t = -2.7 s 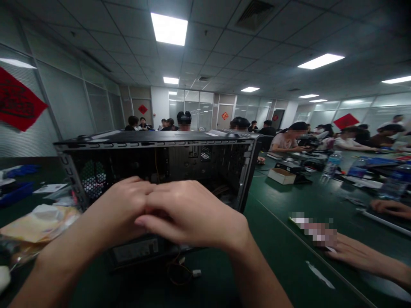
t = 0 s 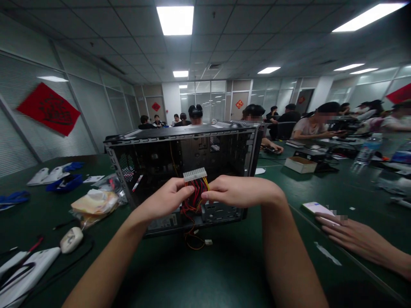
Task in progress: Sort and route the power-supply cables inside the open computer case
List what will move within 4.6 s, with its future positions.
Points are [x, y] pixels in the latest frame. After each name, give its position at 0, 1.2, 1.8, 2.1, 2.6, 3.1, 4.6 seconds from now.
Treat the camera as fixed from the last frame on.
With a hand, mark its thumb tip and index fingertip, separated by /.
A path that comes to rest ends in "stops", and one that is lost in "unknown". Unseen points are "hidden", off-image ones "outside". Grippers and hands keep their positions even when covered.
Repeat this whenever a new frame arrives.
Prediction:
multicolored power cable bundle with white connector: [196, 187] [201, 247] [207, 260] [204, 267] [204, 255] [202, 235] [197, 222]
left hand: [197, 188]/[202, 193] [204, 243]/[204, 243] [208, 253]/[209, 245] [208, 259]/[207, 255] [198, 252]/[203, 238] [194, 223]/[199, 221] [202, 232]/[203, 237]

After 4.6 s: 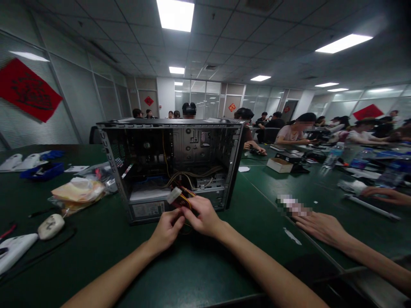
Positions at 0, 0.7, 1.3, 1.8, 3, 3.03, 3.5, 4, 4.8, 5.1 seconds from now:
multicolored power cable bundle with white connector: [182, 198] [145, 164] [146, 165] [146, 163] [161, 177] [161, 177] [161, 177] [161, 177] [161, 177] [164, 170]
left hand: [187, 216]/[187, 222] [183, 220]/[178, 235] [184, 222]/[179, 237] [186, 227]/[186, 238] [147, 181]/[156, 180] [145, 180]/[155, 180] [139, 179]/[153, 181] [153, 186]/[165, 179] [154, 188]/[153, 185] [161, 173]/[165, 174]
right hand: [182, 207]/[180, 208] [148, 168]/[151, 169] [149, 168]/[153, 167] [149, 168]/[154, 168] [180, 217]/[177, 213] [180, 216]/[177, 212] [173, 228]/[170, 224] [173, 227]/[171, 225] [173, 229]/[171, 227] [172, 231]/[171, 229]

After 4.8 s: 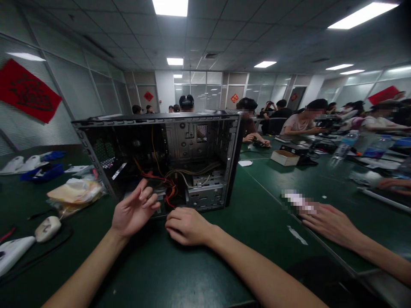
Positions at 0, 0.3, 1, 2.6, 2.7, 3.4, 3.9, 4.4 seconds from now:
multicolored power cable bundle with white connector: [154, 178] [153, 171] [165, 233] [171, 213] [172, 210] [160, 215] [162, 205] [160, 187]
left hand: [145, 190]/[143, 187] [153, 173]/[157, 175] [175, 229]/[183, 215] [189, 268]/[197, 265] [188, 271]/[198, 276] [160, 224]/[175, 212] [165, 206]/[177, 200] [170, 209]/[179, 214]
right hand: [168, 233]/[166, 230] [167, 234]/[166, 231] [176, 222]/[182, 220] [161, 263]/[160, 249] [160, 264]/[158, 250] [165, 228]/[164, 230] [169, 215]/[169, 225] [163, 197]/[164, 200]

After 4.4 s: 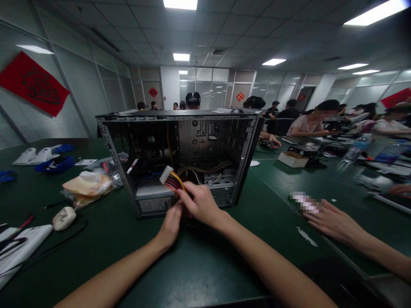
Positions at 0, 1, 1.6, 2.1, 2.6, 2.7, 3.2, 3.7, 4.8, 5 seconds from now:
multicolored power cable bundle with white connector: [175, 182] [155, 160] [154, 158] [153, 159] [154, 159] [153, 159] [150, 159] [150, 160] [164, 173] [152, 189]
left hand: [182, 204]/[190, 209] [190, 210]/[190, 225] [190, 211]/[189, 226] [193, 218]/[194, 231] [192, 217]/[194, 230] [192, 216]/[193, 228] [191, 217]/[193, 226] [169, 195]/[171, 196] [153, 179]/[163, 180] [145, 175]/[158, 192]
right hand: [178, 193]/[178, 195] [159, 164]/[161, 167] [158, 164]/[160, 169] [157, 165]/[159, 168] [157, 164]/[159, 168] [158, 164]/[160, 168] [155, 163]/[155, 167] [152, 163]/[156, 165] [187, 215]/[195, 217] [187, 218]/[193, 219]

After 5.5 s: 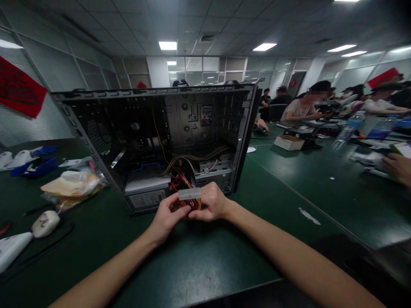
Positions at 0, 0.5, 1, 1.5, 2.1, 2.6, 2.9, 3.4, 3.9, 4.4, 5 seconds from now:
multicolored power cable bundle with white connector: [191, 202] [190, 192] [188, 195] [188, 196] [188, 196] [188, 198] [188, 197] [188, 198] [188, 198] [185, 200] [182, 199]
left hand: [189, 206]/[191, 200] [186, 199]/[182, 203] [186, 202]/[190, 195] [188, 199]/[192, 192] [187, 198]/[191, 192] [186, 199]/[193, 189] [186, 199]/[192, 187] [187, 199]/[193, 188] [187, 199]/[195, 191] [190, 203]/[192, 203] [188, 202]/[191, 199]
right hand: [187, 217]/[198, 210] [192, 194]/[203, 210] [190, 196]/[202, 210] [190, 196]/[202, 210] [190, 196]/[200, 212] [190, 198]/[198, 214] [190, 197]/[197, 215] [192, 198]/[196, 217] [192, 199]/[192, 217] [188, 201]/[191, 221] [187, 202]/[196, 218]

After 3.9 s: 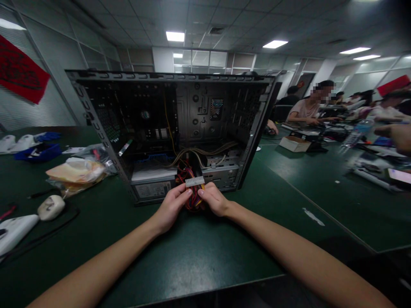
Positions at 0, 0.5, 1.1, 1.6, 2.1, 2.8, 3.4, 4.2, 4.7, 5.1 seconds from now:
multicolored power cable bundle with white connector: [195, 190] [191, 192] [188, 191] [189, 192] [187, 192] [186, 187] [188, 186] [189, 189] [184, 197] [186, 198]
left hand: [194, 191]/[201, 183] [197, 195]/[198, 195] [194, 194]/[196, 192] [192, 192]/[196, 191] [196, 194]/[197, 190] [194, 190]/[194, 187] [193, 190]/[196, 186] [192, 193]/[195, 188] [190, 198]/[190, 197] [193, 201]/[192, 200]
right hand: [199, 191]/[197, 209] [195, 193]/[196, 213] [194, 194]/[201, 210] [191, 202]/[197, 207] [192, 201]/[199, 206] [192, 197]/[200, 201] [193, 193]/[201, 201] [197, 191]/[200, 200] [194, 200]/[191, 201] [195, 201]/[191, 203]

